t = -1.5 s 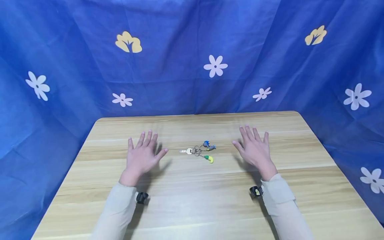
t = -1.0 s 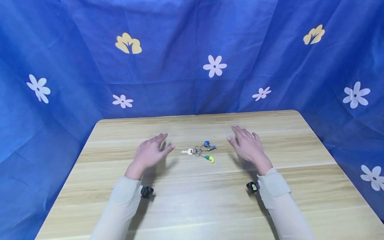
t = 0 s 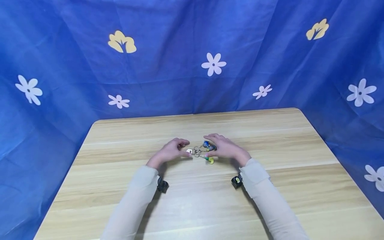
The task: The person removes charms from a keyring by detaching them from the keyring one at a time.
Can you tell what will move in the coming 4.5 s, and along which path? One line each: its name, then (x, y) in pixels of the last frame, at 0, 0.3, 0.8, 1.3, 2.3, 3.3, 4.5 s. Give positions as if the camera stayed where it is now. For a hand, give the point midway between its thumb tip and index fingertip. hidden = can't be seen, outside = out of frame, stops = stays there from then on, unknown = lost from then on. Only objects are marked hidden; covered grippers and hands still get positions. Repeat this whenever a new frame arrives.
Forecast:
yellow and green charm: (210, 159) (210, 159) (211, 160) (211, 161) (209, 154) (209, 157) (217, 155)
left hand: (181, 149) (184, 151) (184, 152) (182, 154) (182, 155) (184, 155) (185, 156)
right hand: (194, 146) (191, 149) (190, 152) (190, 153) (193, 155) stops

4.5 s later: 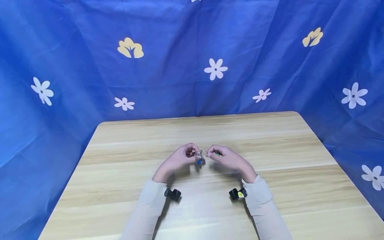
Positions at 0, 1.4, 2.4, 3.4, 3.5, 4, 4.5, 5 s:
right hand: (197, 156) (193, 160) (193, 160) (192, 163) (192, 162) (193, 159) stops

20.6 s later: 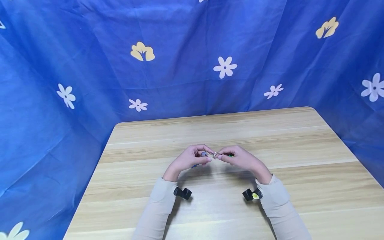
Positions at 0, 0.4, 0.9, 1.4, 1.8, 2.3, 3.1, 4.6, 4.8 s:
yellow and green charm: (232, 156) (231, 156) (230, 157) (230, 157) (231, 157) (231, 155) (231, 156) (237, 153) (240, 153)
right hand: (207, 158) (206, 159) (206, 160) (206, 159) (206, 159) (207, 158) (206, 159) (223, 147) (226, 146)

